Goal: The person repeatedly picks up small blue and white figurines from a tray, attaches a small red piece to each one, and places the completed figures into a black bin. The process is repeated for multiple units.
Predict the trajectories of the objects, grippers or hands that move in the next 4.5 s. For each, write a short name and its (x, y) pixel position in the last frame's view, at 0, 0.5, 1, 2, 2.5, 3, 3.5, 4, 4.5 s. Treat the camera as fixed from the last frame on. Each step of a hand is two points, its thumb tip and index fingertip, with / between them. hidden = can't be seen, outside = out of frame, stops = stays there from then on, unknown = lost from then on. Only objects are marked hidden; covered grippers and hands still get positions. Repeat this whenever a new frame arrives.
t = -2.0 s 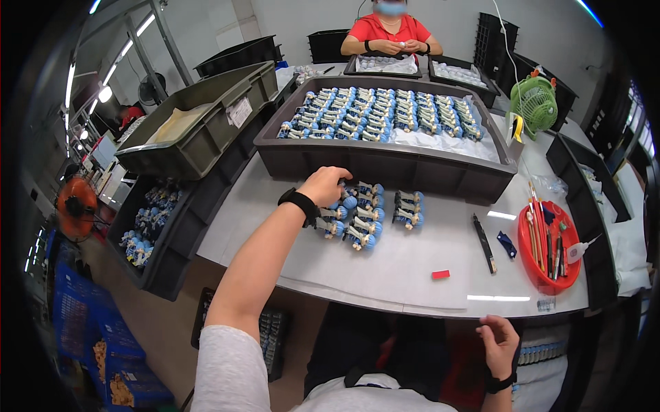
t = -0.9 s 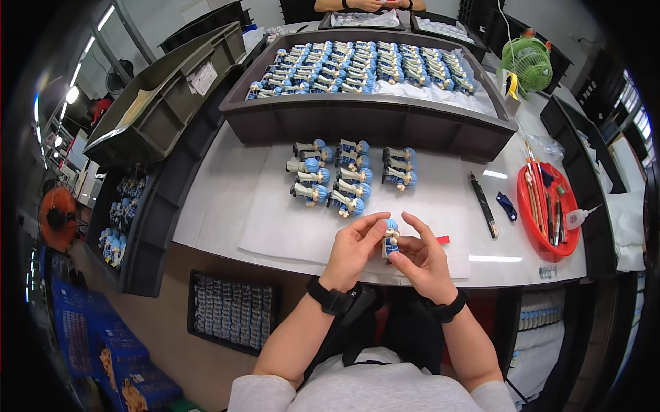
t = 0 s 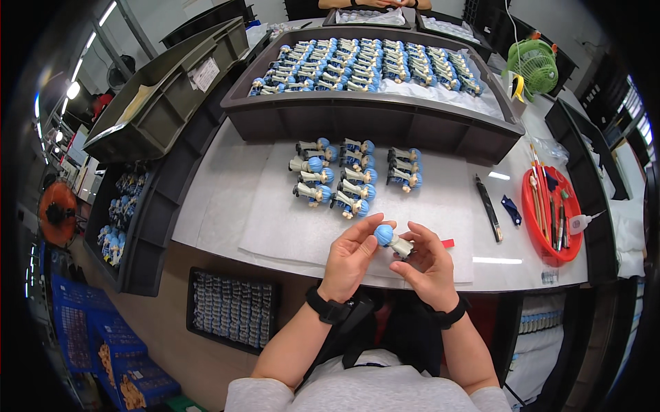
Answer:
blue-haired figurine: (393, 241) (395, 241) (396, 242) (550, 335) (509, 363) hidden hidden hidden hidden
blue-haired figurine: (351, 206) (351, 206) (351, 206) (351, 206) (351, 206) (351, 206) (354, 205) (388, 241) (392, 242)
left hand: (374, 236)/(384, 219) (382, 235)/(385, 220) (380, 231)/(389, 222) (351, 229)/(359, 217) (347, 229)/(355, 217) (385, 251)/(392, 242) (348, 215)/(357, 203) (379, 229)/(380, 222) (374, 230)/(383, 225)
right hand: (391, 267)/(408, 225) (394, 269)/(415, 223) (393, 276)/(414, 226) (543, 338)/(554, 330) (507, 367)/(514, 360) (522, 364)/(531, 355) (482, 299)/(489, 282) (415, 255)/(412, 230) (408, 262)/(404, 236)

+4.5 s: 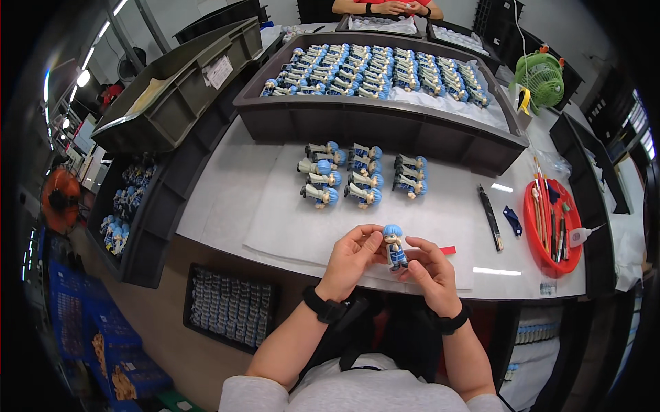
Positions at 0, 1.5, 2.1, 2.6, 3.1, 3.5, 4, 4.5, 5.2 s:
blue-haired figurine: (395, 246) (394, 247) (393, 250) (391, 253) (546, 324) (513, 371) hidden hidden hidden
blue-haired figurine: (363, 194) (363, 194) (363, 194) (363, 194) (363, 194) (363, 194) (363, 194) (366, 179) (394, 245)
left hand: (378, 234)/(387, 229) (380, 246)/(385, 226) (378, 242)/(385, 228) (380, 263)/(385, 237) (351, 239)/(356, 223) (351, 238)/(356, 223) (385, 260)/(392, 247) (365, 205)/(370, 193) (381, 230)/(391, 221)
right hand: (410, 266)/(407, 240) (400, 272)/(413, 238) (414, 262)/(412, 241) (399, 267)/(402, 245) (538, 332)/(548, 323) (511, 374)/(515, 370) (525, 365)/(532, 360) (491, 304)/(495, 291) (403, 263)/(402, 243)

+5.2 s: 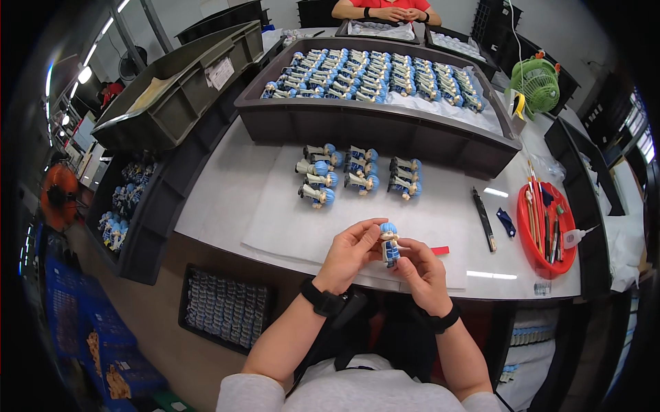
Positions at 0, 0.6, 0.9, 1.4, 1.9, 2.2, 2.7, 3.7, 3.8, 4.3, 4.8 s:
blue-haired figurine: (390, 244) (389, 242) (394, 243) (393, 245) (391, 248) (400, 248) (556, 331) hidden hidden hidden hidden
left hand: (377, 230)/(386, 221) (377, 243)/(384, 225) (379, 246)/(386, 226) (380, 238)/(386, 227) (378, 244)/(383, 229) (378, 256)/(382, 233) (349, 235)/(356, 222) (377, 251)/(381, 235) (401, 265)/(410, 248) (507, 386)/(516, 362) outside
right hand: (398, 262)/(398, 243) (394, 267)/(412, 236) (395, 268)/(408, 238) (390, 276)/(408, 239) (409, 257)/(409, 238) (397, 262)/(403, 242) (541, 337)/(550, 331) (557, 336)/(565, 329) (561, 305)/(568, 297) (474, 164)/(476, 133) (466, 157)/(473, 123)

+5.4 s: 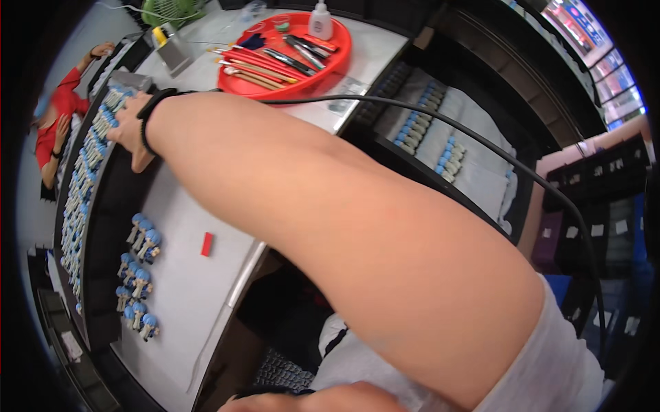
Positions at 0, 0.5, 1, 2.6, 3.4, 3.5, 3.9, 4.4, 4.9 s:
blue-haired figurine: (148, 327) (148, 327) (148, 327) (188, 302) (188, 291) (189, 290) (192, 290) (191, 298) (300, 142)
right hand: (139, 162)/(119, 138) (138, 165)/(118, 138) (139, 164)/(119, 136) (201, 297)/(190, 287) (211, 293)/(182, 261) (210, 293)/(185, 264) (211, 305)/(187, 272) (206, 302)/(194, 284) (312, 148)/(301, 129)

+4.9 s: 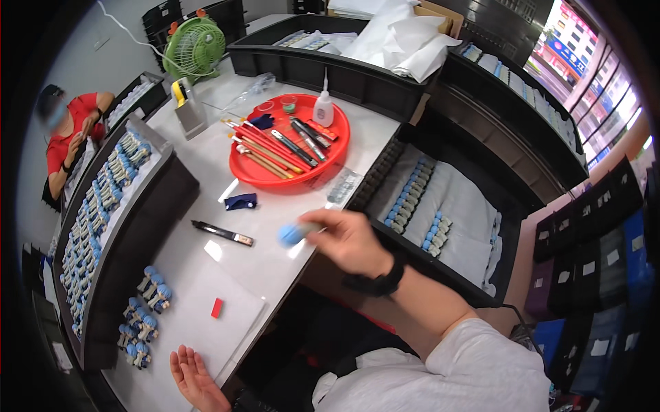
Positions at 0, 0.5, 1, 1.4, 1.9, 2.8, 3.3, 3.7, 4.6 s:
blue-haired figurine: (299, 232) (453, 216) hidden hidden hidden hidden hidden hidden hidden
blue-haired figurine: (146, 329) (146, 329) (146, 329) (149, 328) (176, 333) (208, 338) (205, 338) (204, 336) (212, 343)
left hand: (179, 365)/(173, 351) (180, 364)/(174, 353) (199, 356)/(191, 347) (153, 334)/(146, 323) (169, 337)/(163, 329) (189, 351)/(184, 336) (191, 352)/(182, 336) (189, 352)/(181, 337) (187, 359)/(182, 348)
right hand: (309, 237)/(300, 219) (455, 219)/(458, 215) (453, 212)/(457, 206) (424, 167)/(421, 157) (262, 302)/(253, 294) (221, 351)/(199, 331) (221, 353)/(197, 330) (221, 356)/(196, 326) (216, 347)/(200, 333)

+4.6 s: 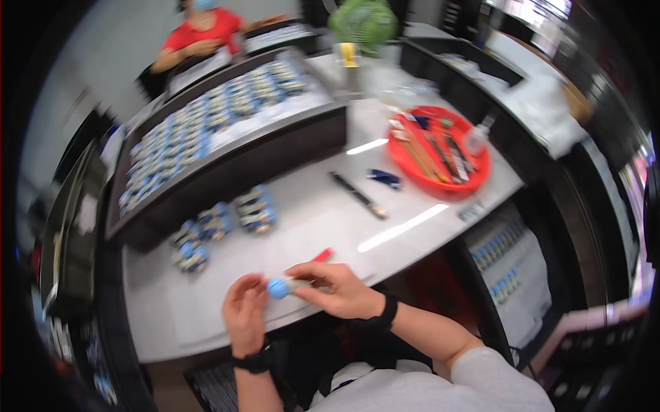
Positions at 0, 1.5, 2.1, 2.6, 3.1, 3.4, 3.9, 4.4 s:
blue-haired figurine: (192, 263) (192, 263) (225, 282) (276, 281) stops
left hand: (251, 291)/(251, 277) (241, 277)/(238, 261) (230, 275)/(225, 264) (262, 275)/(269, 260) (271, 286)/(268, 266) (260, 280)/(266, 263) (265, 285)/(264, 267) (268, 289)/(262, 269)
right hand: (300, 293)/(290, 273) (533, 246)/(538, 243) (414, 246)/(409, 234) (294, 291)/(285, 267) (297, 297)/(293, 259) (297, 301)/(291, 261) (308, 269)/(295, 260) (298, 287)/(292, 269)

